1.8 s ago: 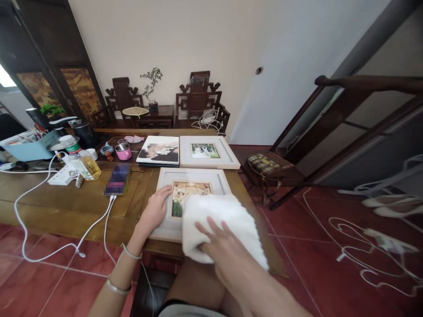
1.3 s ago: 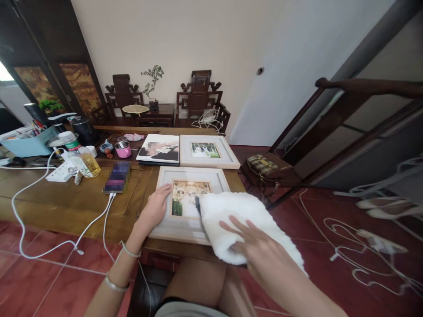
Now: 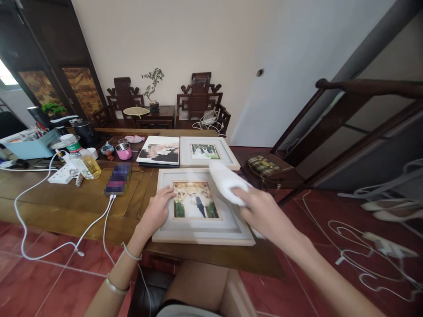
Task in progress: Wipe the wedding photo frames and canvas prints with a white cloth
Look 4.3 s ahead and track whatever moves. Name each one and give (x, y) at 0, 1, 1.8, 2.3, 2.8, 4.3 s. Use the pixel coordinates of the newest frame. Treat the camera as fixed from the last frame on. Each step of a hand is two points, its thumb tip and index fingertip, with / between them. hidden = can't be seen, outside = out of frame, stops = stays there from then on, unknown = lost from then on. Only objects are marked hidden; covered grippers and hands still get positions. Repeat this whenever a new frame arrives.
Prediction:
white fluffy cloth: (230, 185) (230, 178) (229, 229) (217, 182) (219, 197) (215, 228)
left hand: (163, 204)/(178, 196) (163, 200)/(175, 188) (166, 198)/(175, 188) (168, 197)/(176, 187) (172, 196)/(176, 186) (168, 198)/(177, 186)
right hand: (250, 206)/(227, 195) (257, 193)/(233, 191) (243, 263)/(208, 249) (220, 201)/(202, 195) (226, 222)/(201, 211) (241, 259)/(207, 263)

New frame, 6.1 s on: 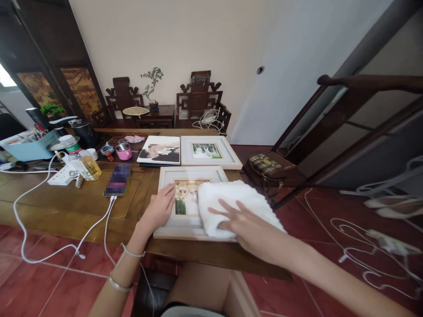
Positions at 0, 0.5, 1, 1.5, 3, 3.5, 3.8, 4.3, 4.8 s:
white fluffy cloth: (235, 208) (225, 181) (222, 175) (199, 171) (230, 240) (219, 171) (225, 225) (211, 173) (211, 230)
left hand: (175, 198)/(180, 188) (164, 200)/(176, 187) stops
right hand: (250, 235)/(218, 233) (232, 200)/(210, 197) (239, 192)/(212, 183) (208, 184)/(192, 184) (252, 285)/(211, 270) (215, 187)/(201, 178) (226, 256)/(197, 242) (205, 188)/(191, 179) (218, 263)/(189, 255)

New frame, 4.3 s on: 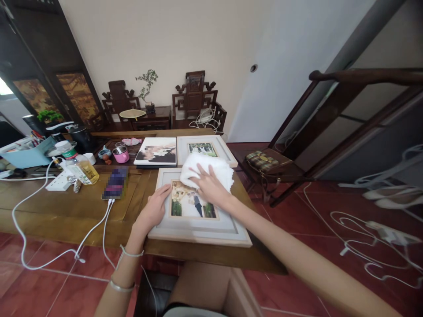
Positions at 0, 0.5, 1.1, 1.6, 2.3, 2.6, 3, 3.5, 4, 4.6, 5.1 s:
white fluffy cloth: (207, 173) (208, 229) (196, 215) (226, 223) (191, 164) (180, 172) (232, 181) (231, 162) (241, 228) (236, 210) (196, 225)
right hand: (201, 188)/(188, 179) (215, 262)/(186, 255) (190, 242)/(175, 238) (223, 253)/(201, 247) (188, 183)/(176, 176) (180, 185)/(169, 185) (244, 200)/(221, 200) (236, 182)/(218, 181) (260, 264)/(222, 250) (246, 237)/(218, 230) (185, 255)/(175, 246)

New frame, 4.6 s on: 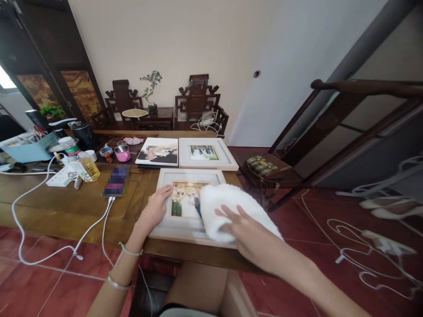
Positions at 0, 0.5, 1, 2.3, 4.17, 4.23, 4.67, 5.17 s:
white fluffy cloth: (236, 212) (196, 225) (224, 225) (219, 185) (241, 237) (237, 235) stops
white-framed wedding photo with golden backdrop: (193, 201) (193, 201) (193, 201) (193, 201) (156, 174) (153, 164) (201, 135) (205, 146)
left hand: (162, 201)/(175, 189) (162, 200)/(175, 189) (165, 196)/(173, 186) (161, 201)/(175, 189) (120, 181)/(123, 180) (117, 172)/(121, 172) (174, 137)/(176, 143) (184, 149)/(180, 151)
right hand: (245, 239)/(217, 231) (185, 254)/(174, 245) (222, 253)/(201, 241) (220, 204)/(203, 199) (246, 257)/(236, 260) (242, 256)/(233, 258) (228, 141)/(225, 145) (230, 153)/(230, 156)

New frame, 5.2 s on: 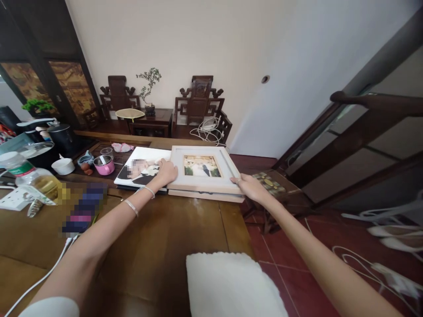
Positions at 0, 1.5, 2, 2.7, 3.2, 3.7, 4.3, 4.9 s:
white fluffy cloth: (233, 289) (231, 290) (291, 238) (222, 254) (221, 268) (223, 259) (249, 214) (215, 270)
white canvas print of bride and groom close-up: (143, 167) (127, 177) (59, 244) hidden hidden outside outside outside
left hand: (177, 167)/(172, 168) (122, 167)/(116, 167) (75, 191)/(74, 188) (131, 261)/(129, 243) (140, 249)/(143, 234) (152, 230)/(149, 209) (156, 267)/(152, 229) (157, 268)/(161, 243)
right hand: (233, 178)/(231, 181) outside (307, 296)/outside outside outside outside (259, 264)/(232, 255) outside

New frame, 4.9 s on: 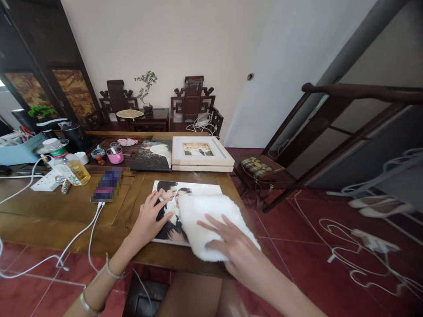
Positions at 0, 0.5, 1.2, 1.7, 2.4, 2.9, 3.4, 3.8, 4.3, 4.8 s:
white fluffy cloth: (215, 226) (218, 190) (217, 198) (219, 238) (219, 221) (210, 189) (217, 243) (209, 190) (223, 212) (219, 215)
left hand: (171, 214)/(172, 200) (173, 220)/(173, 202) (170, 215)/(170, 196) (162, 206)/(165, 193) stops
right hand: (235, 250)/(206, 244) (220, 208)/(201, 199) (229, 228)/(206, 222) (237, 271)/(213, 267) (229, 253)/(210, 248) (215, 206)/(200, 202) (234, 278)/(211, 275) (211, 209)/(196, 203) (233, 238)/(216, 234) (228, 244)/(209, 238)

